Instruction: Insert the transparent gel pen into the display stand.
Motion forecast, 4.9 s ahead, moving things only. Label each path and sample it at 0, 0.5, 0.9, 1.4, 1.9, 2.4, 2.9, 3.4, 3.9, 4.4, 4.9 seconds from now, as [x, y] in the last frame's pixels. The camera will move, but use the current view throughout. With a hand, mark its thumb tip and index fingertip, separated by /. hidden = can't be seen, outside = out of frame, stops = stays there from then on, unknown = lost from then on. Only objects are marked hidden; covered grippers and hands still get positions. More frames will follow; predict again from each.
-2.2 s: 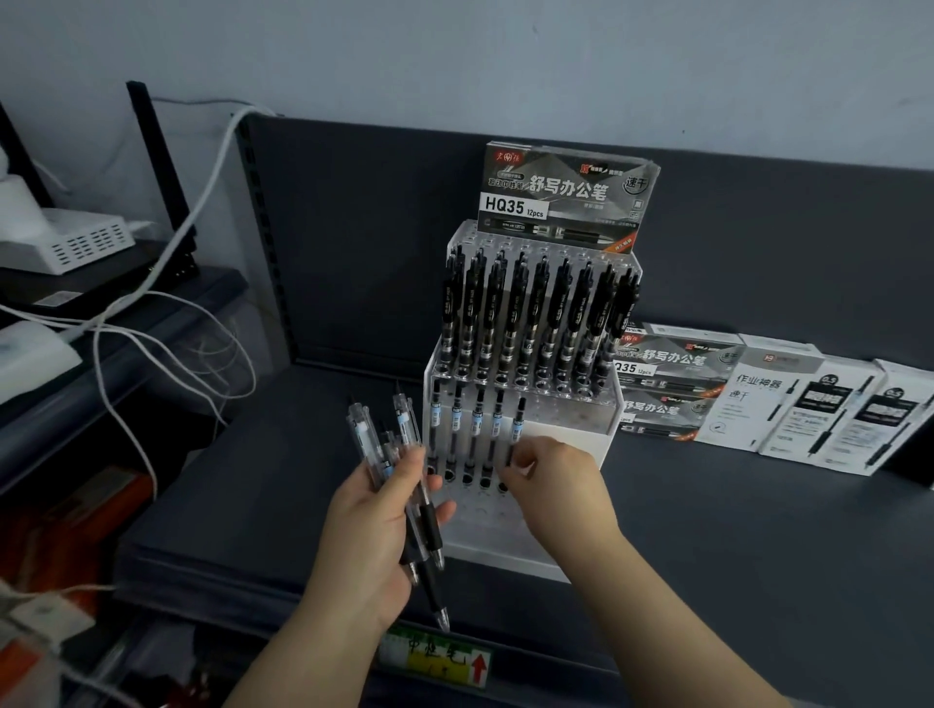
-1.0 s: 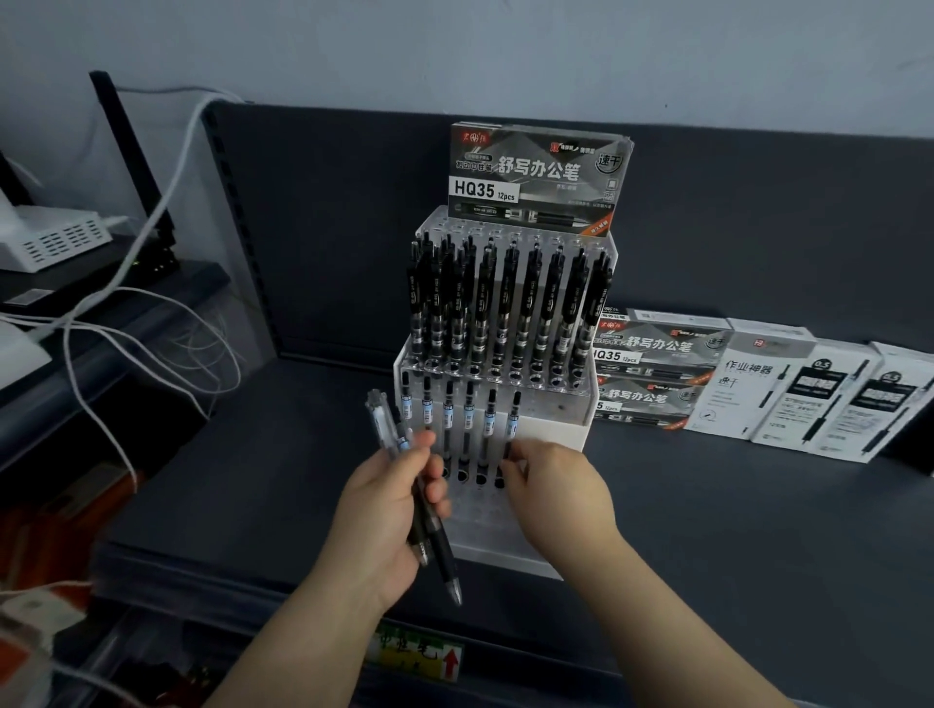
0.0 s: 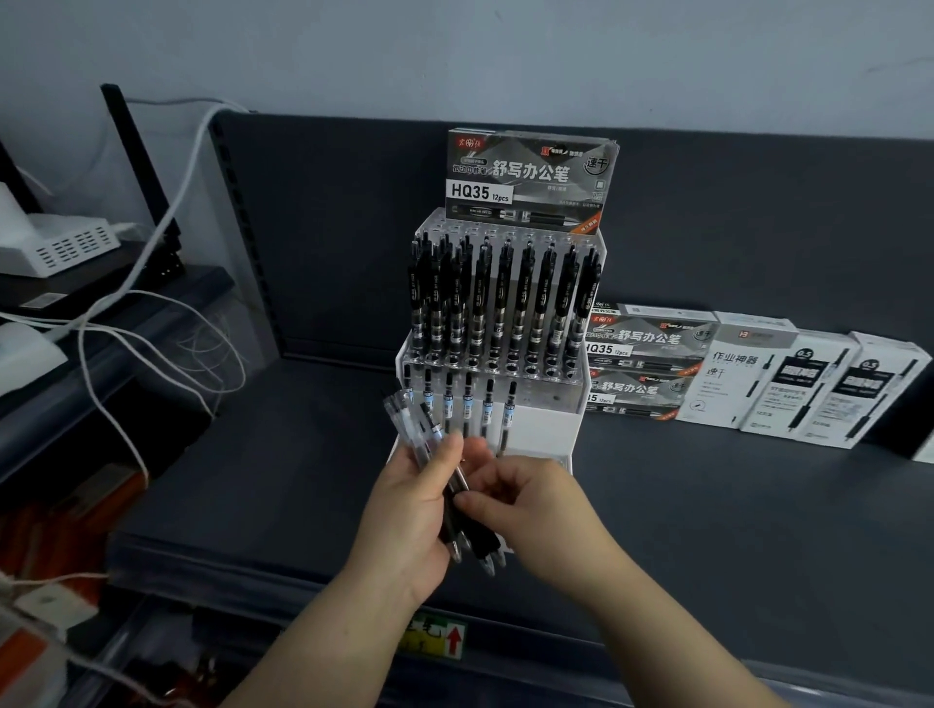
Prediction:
first bunch of transparent gel pens: [438, 479] [408, 477] [412, 465] [440, 459] [433, 468] [438, 475] [483, 480] hidden hidden hidden hidden
transparent gel pen: [464, 489] [536, 417] [527, 429] [526, 428] [526, 428] [526, 428] [526, 428] [526, 428] [526, 428] [526, 428] hidden
transparent gel pen: hidden hidden hidden [472, 475] [554, 415] [546, 431] [546, 429] [546, 429] [546, 429] [546, 429] hidden
transparent gel pen: hidden hidden hidden hidden hidden hidden [498, 481] [565, 429] stops
transparent gel pen: hidden hidden hidden hidden hidden hidden hidden [457, 508] [437, 527] [411, 502] [409, 405]
left hand: [461, 430]/[472, 433] [414, 427]/[430, 428] [424, 419]/[440, 422] [473, 420]/[491, 415] [439, 404]/[456, 420] [434, 419]/[460, 429] [492, 438]/[526, 442] [452, 449]/[475, 468] [430, 492]/[454, 491] [402, 467]/[422, 461] [356, 446]/[361, 428]
right hand: [454, 496]/[462, 500] [524, 428]/[523, 430] [517, 442]/[525, 460] [464, 493]/[472, 490] [553, 429]/[546, 416] [549, 451]/[539, 465] [492, 487]/[477, 493] [562, 436]/[556, 432] [561, 448]/[562, 473] [413, 507]/[400, 508] [402, 406]/[400, 397]

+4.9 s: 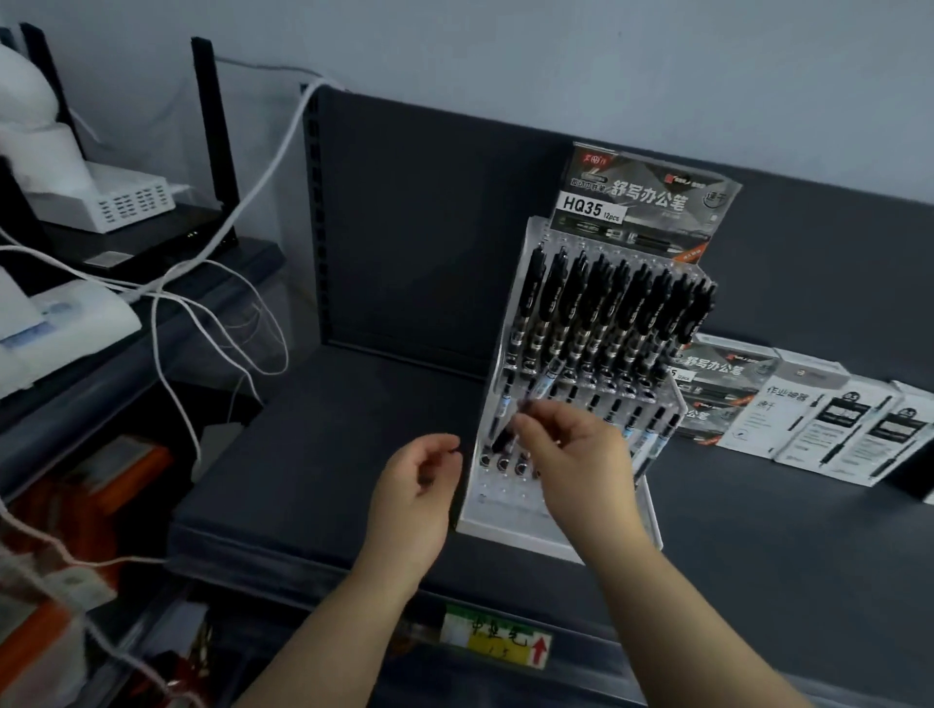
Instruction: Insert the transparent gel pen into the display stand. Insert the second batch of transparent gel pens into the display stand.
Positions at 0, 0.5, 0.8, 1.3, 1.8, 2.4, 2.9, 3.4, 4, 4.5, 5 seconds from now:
transparent gel pen: [522, 413] [494, 434] [496, 433] [503, 430] hidden hidden hidden hidden hidden hidden hidden
left hand: [459, 449]/[466, 432] [483, 472]/[476, 459] [484, 472]/[477, 462] [481, 468]/[469, 446] outside outside outside outside outside outside outside
right hand: [517, 414]/[511, 405] [492, 438]/[488, 445] [492, 438]/[488, 453] [506, 448]/[503, 452] outside outside outside outside outside outside outside

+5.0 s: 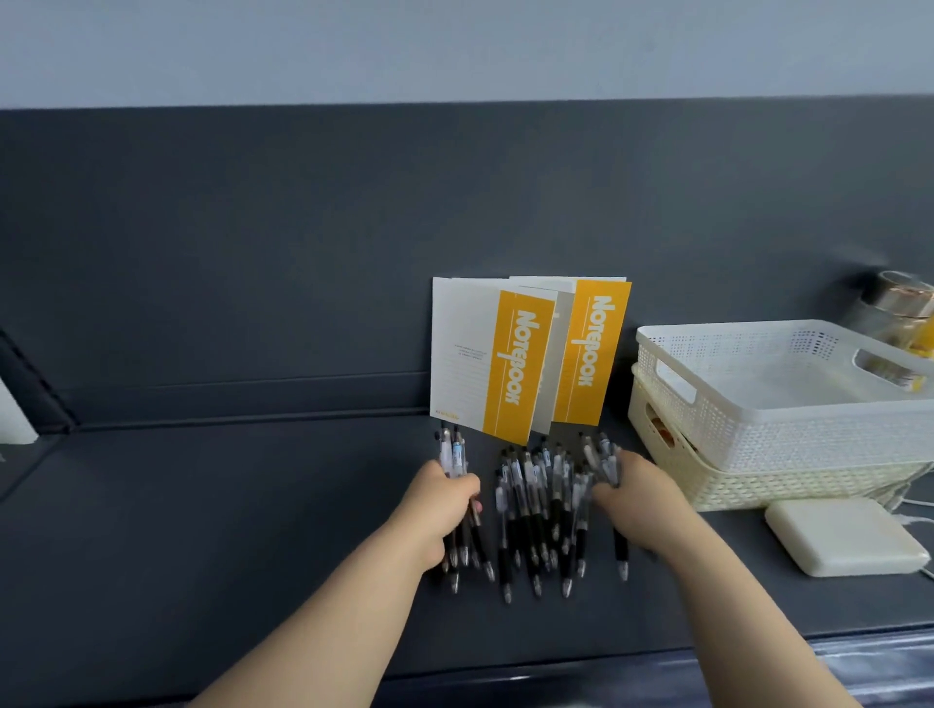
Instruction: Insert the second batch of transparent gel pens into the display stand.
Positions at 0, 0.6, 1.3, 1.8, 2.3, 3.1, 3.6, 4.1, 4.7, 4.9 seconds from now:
second bunch of transparent gel pens: [460, 504] [211, 565] outside outside outside outside outside outside outside outside
left hand: [473, 485]/[473, 481] [215, 509]/[241, 502] outside outside outside outside outside outside outside outside
right hand: [598, 482]/[601, 475] [208, 549]/[176, 540] outside outside outside outside outside outside outside outside

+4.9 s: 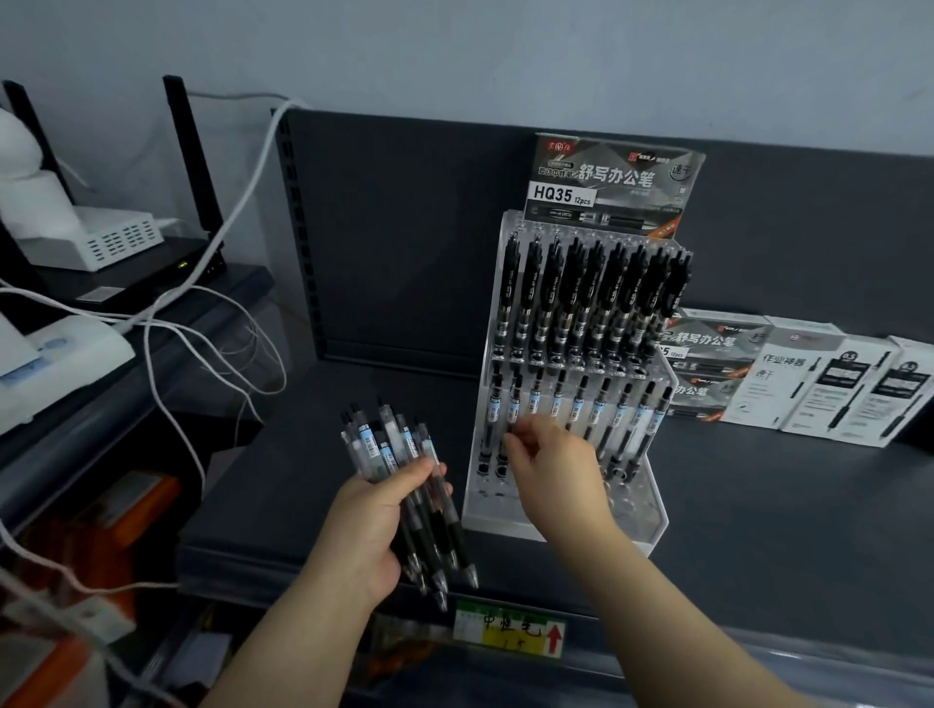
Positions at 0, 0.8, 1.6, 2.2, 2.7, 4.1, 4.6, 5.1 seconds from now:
second bunch of transparent gel pens: [410, 499] [417, 502] [409, 496] [425, 493] [438, 498] [431, 502] [449, 499] [446, 496]
transparent gel pen: hidden [473, 499] [529, 425] stops
transparent gel pen: hidden hidden hidden hidden [470, 491] [551, 430] stops
transparent gel pen: hidden hidden hidden hidden hidden hidden [491, 512] [567, 442]
left hand: [439, 462]/[445, 464] [454, 459]/[463, 463] [443, 449]/[443, 459] [459, 453]/[456, 458] [474, 457]/[479, 464] [466, 461]/[464, 461] [485, 455]/[491, 454] [470, 439]/[477, 455]
right hand: [510, 427]/[507, 427] [458, 491]/[460, 493] [521, 429]/[532, 432] [528, 438]/[527, 438] [461, 496]/[466, 495] [546, 444]/[549, 455] [473, 514]/[476, 522] [569, 436]/[556, 421]

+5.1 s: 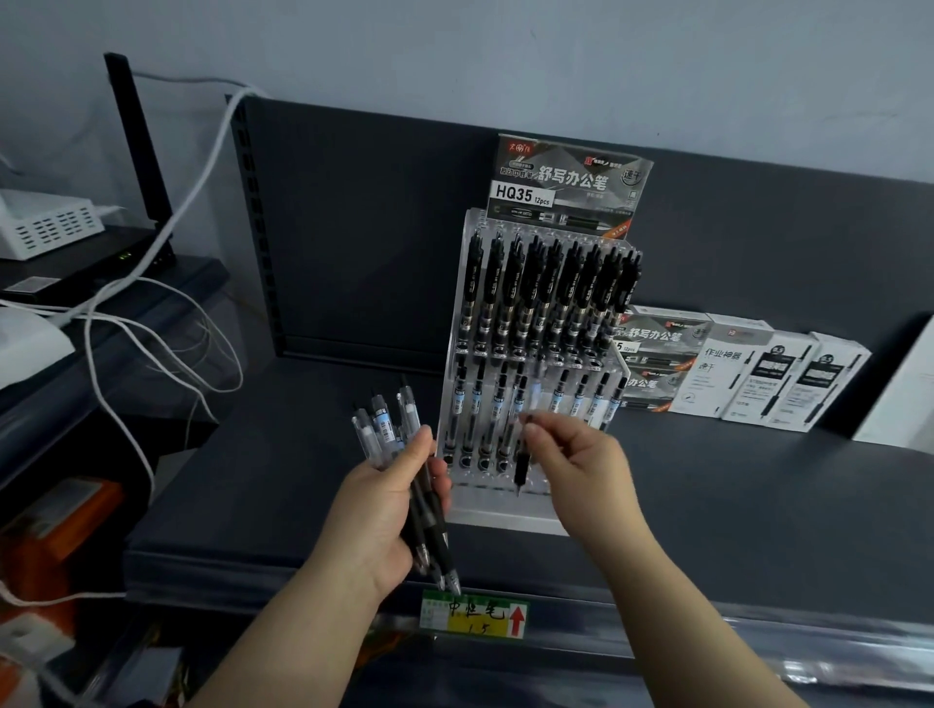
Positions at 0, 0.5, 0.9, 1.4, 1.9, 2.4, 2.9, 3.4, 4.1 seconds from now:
second bunch of transparent gel pens: [412, 486] [415, 485] [418, 489] [427, 498] [415, 503] [418, 499] [429, 502] [484, 481] [496, 539]
transparent gel pen: hidden hidden hidden [456, 471] [574, 396] [564, 422] [551, 429] hidden hidden
transparent gel pen: hidden hidden hidden hidden hidden hidden hidden [515, 481] [568, 432]
left hand: [435, 429]/[442, 446] [444, 438]/[456, 444] [452, 443]/[459, 445] [464, 451]/[479, 454] [435, 448]/[457, 452] [437, 446]/[450, 453] [456, 451]/[467, 454] [515, 437]/[529, 440] [494, 482]/[507, 484]
right hand: [529, 425]/[517, 411] [536, 427]/[527, 422] [531, 433]/[526, 429] [443, 480]/[446, 479] [559, 410]/[559, 410] [554, 427]/[553, 424] [544, 438]/[546, 446] [510, 484]/[506, 496] [574, 437]/[564, 432]

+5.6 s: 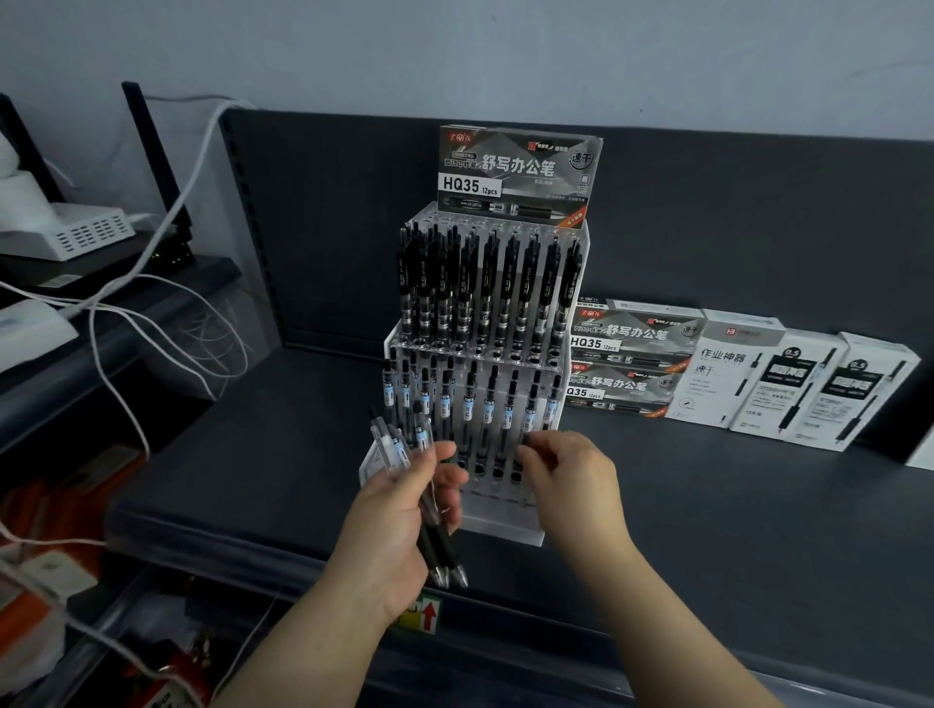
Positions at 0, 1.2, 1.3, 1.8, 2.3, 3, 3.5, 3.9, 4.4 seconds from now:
second bunch of transparent gel pens: [420, 501] [412, 521] [410, 522] [400, 511] [375, 476] hidden hidden hidden hidden
transparent gel pen: hidden [567, 418] [556, 420] [548, 435] stops
transparent gel pen: hidden hidden hidden hidden [398, 470] [390, 395] [386, 421] [381, 419] [349, 407]
transparent gel pen: hidden hidden hidden hidden hidden [278, 457] [274, 456] [288, 448] [330, 446]
left hand: [436, 450]/[459, 449] [434, 460]/[454, 473] [431, 458]/[440, 478] [424, 460]/[435, 473] [415, 439]/[438, 440] [261, 391]/[305, 426] [279, 416]/[299, 419] [295, 416]/[314, 416] [326, 423]/[340, 417]
right hand: [526, 439]/[523, 435] [569, 417]/[559, 411] [559, 424]/[550, 414] [549, 448]/[543, 436] [391, 486]/[396, 475] [387, 405]/[388, 391] [383, 425]/[385, 419] [378, 432]/[380, 428] [335, 443]/[326, 439]

